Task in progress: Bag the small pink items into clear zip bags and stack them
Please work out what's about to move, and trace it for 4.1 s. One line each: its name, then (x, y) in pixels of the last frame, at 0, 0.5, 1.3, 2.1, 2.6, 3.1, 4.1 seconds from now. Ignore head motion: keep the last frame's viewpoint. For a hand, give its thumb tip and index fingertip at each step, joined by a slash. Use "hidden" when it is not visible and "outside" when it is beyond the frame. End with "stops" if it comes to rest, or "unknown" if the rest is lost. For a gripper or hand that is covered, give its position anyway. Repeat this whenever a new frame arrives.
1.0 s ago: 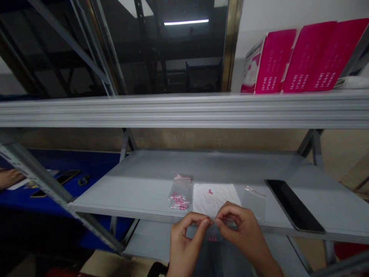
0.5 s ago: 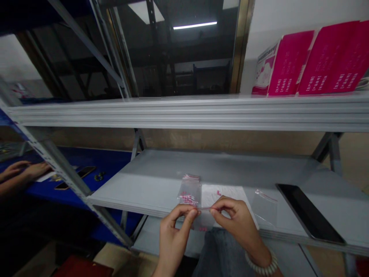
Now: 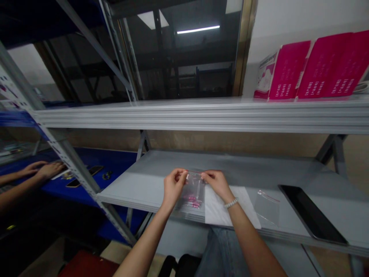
clear zip bag: (268, 207) (267, 206) (275, 214) (228, 204) (231, 214) (231, 213) (225, 220)
left hand: (187, 172)/(188, 174) (232, 197)/(239, 193) (271, 236)/(277, 231) (234, 209)/(232, 214) (232, 212)/(230, 221) (237, 235)/(228, 201) (234, 223)/(225, 208)
right hand: (201, 174)/(198, 179) (276, 198)/(267, 190) (273, 206)/(275, 210) (233, 220)/(229, 214) (232, 217)/(228, 227) (233, 214)/(232, 222) (227, 194)/(224, 197)

